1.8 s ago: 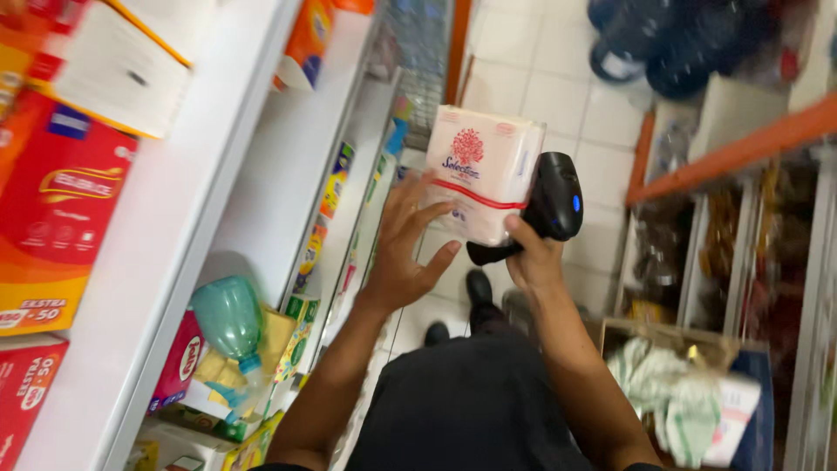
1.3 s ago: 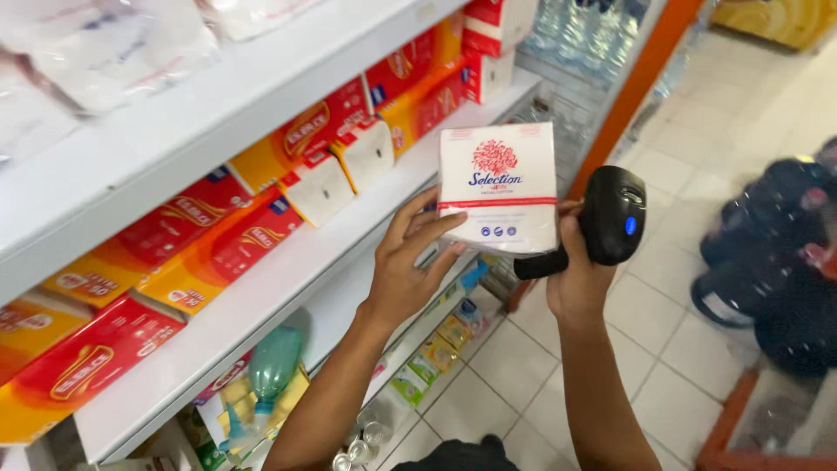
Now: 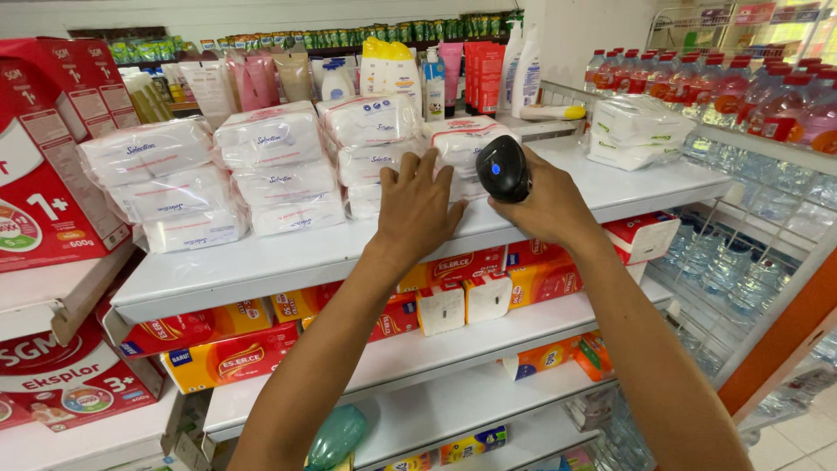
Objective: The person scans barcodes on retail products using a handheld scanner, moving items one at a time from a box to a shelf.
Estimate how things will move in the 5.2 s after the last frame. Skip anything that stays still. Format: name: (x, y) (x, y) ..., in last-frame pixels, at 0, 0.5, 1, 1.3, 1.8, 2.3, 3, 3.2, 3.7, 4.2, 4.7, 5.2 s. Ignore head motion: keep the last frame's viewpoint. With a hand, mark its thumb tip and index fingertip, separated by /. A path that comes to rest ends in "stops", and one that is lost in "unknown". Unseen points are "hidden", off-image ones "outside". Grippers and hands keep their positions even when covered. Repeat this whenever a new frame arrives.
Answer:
black handheld barcode scanner: (504, 170) (541, 181) outside outside outside outside hidden hidden hidden hidden hidden hidden
left hand: (462, 208)/(444, 175) (503, 233)/(502, 195) outside outside outside outside outside outside outside outside unknown
right hand: (493, 203)/(504, 148) (526, 205)/(542, 163) outside outside outside outside outside outside outside unknown

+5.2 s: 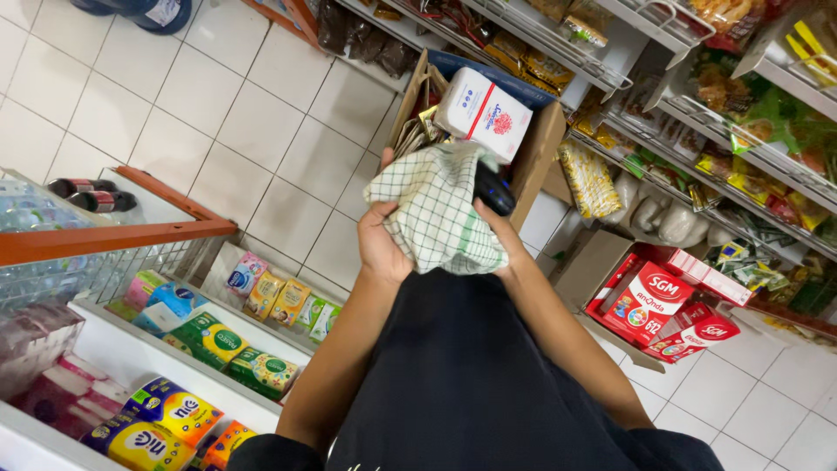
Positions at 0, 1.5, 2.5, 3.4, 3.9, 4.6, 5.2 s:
black handheld barcode scanner: (493, 188) (485, 208) (566, 128) (521, 165) (452, 216) (474, 202) (537, 183)
green and white checked cloth: (438, 209) (415, 233) (446, 208) (403, 222) (401, 214) (421, 237) (441, 236)
left hand: (396, 198)/(393, 145) (383, 218)/(368, 207) (383, 154)/(393, 139) (357, 173)/(391, 173) (414, 208)/(415, 191) (374, 195)/(342, 170) (446, 221)/(435, 216)
right hand: (478, 203)/(460, 195) (488, 237)/(487, 202) (547, 161)/(544, 149) (486, 178)/(502, 164) (440, 245)/(438, 203) (455, 235)/(458, 208) (503, 203)/(523, 195)

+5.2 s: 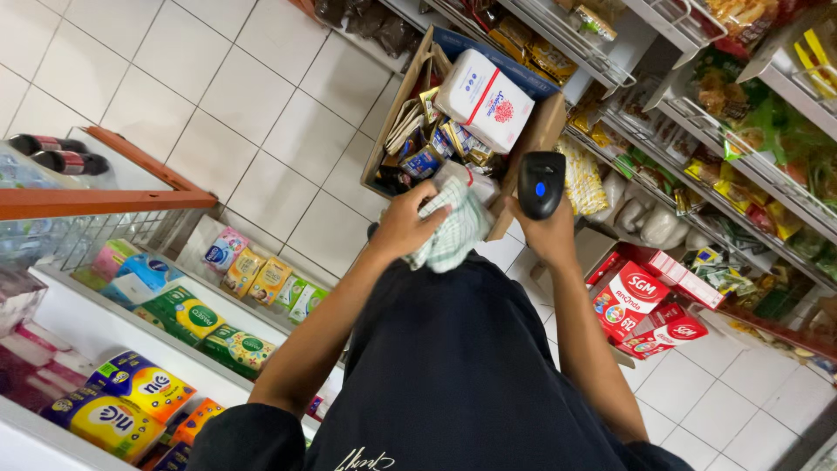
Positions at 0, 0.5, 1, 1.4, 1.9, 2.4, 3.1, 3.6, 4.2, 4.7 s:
black handheld barcode scanner: (540, 184) (571, 209) (593, 218) (513, 177) (516, 197) (484, 197) (502, 188) (516, 186) (491, 209) (397, 286)
white Selection cotton pack: (468, 182) (471, 164) (470, 143) (463, 169) (424, 169) (438, 193) (419, 243) (425, 285) (370, 314) (220, 389)
green and white checked cloth: (451, 226) (506, 219) (523, 200) (467, 220) (458, 215) (445, 243) hidden hidden (454, 264) (454, 264)
left hand: (449, 214)/(438, 208) (461, 179)/(450, 147) (454, 173)/(438, 150) (450, 206)/(440, 175) (381, 169)/(407, 159) (407, 191)/(433, 192) (428, 231)/(459, 239) (450, 255)/(436, 213) (428, 257)/(396, 220) (348, 282)/(296, 264)
right hand: (506, 202)/(525, 195) (536, 218)/(549, 202) (557, 215)/(568, 201) (476, 189)/(490, 187) (477, 205)/(488, 202) (454, 217)/(468, 207) (468, 209)/(479, 180) (479, 210)/(492, 197) (462, 235)/(472, 228) (402, 322)/(419, 316)

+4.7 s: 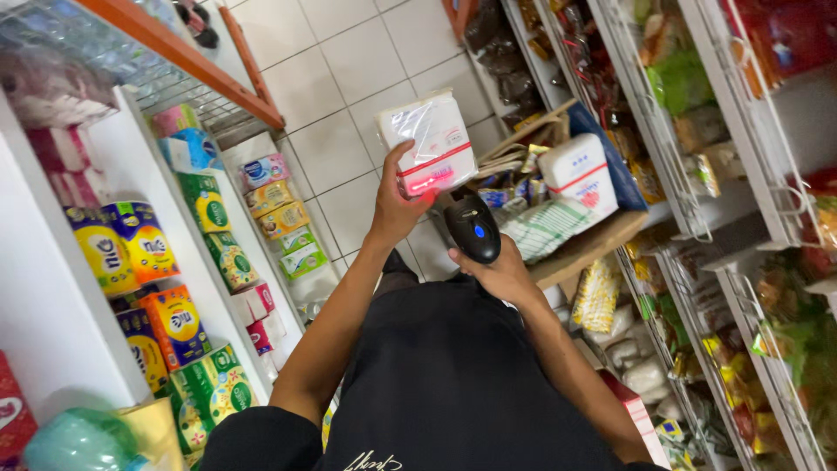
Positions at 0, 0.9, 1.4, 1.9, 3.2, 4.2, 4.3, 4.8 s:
black handheld barcode scanner: (469, 225) (326, 127) outside hidden hidden (379, 81) (419, 110) (535, 204)
white Selection cotton pack: (428, 144) (216, 135) outside hidden hidden hidden hidden hidden
left hand: (434, 191)/(411, 143) (241, 206)/(180, 171) outside unknown
right hand: (452, 254)/(464, 261) (296, 161)/(302, 126) outside unknown

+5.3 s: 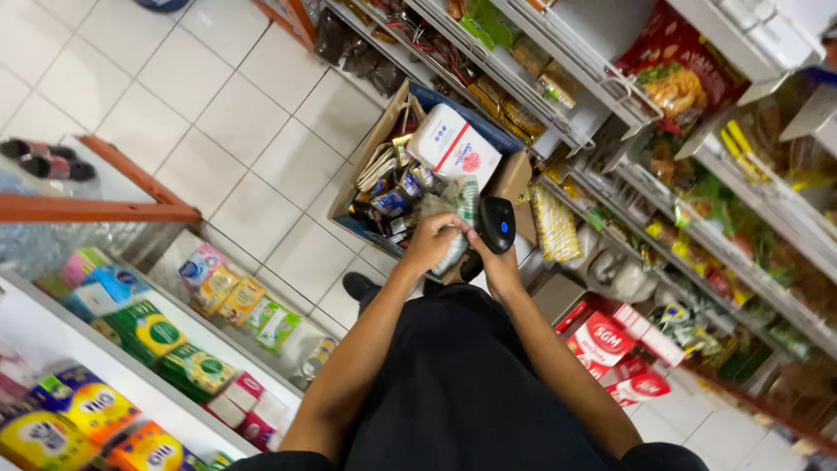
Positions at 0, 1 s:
black handheld barcode scanner: (494, 226) (546, 218)
white Selection cotton pack: (454, 147) (411, 182)
green and white checked cloth: (452, 216) (480, 223)
left hand: (460, 229)/(464, 228) (408, 197)/(384, 168)
right hand: (469, 236)/(473, 230) (511, 233)/(521, 205)

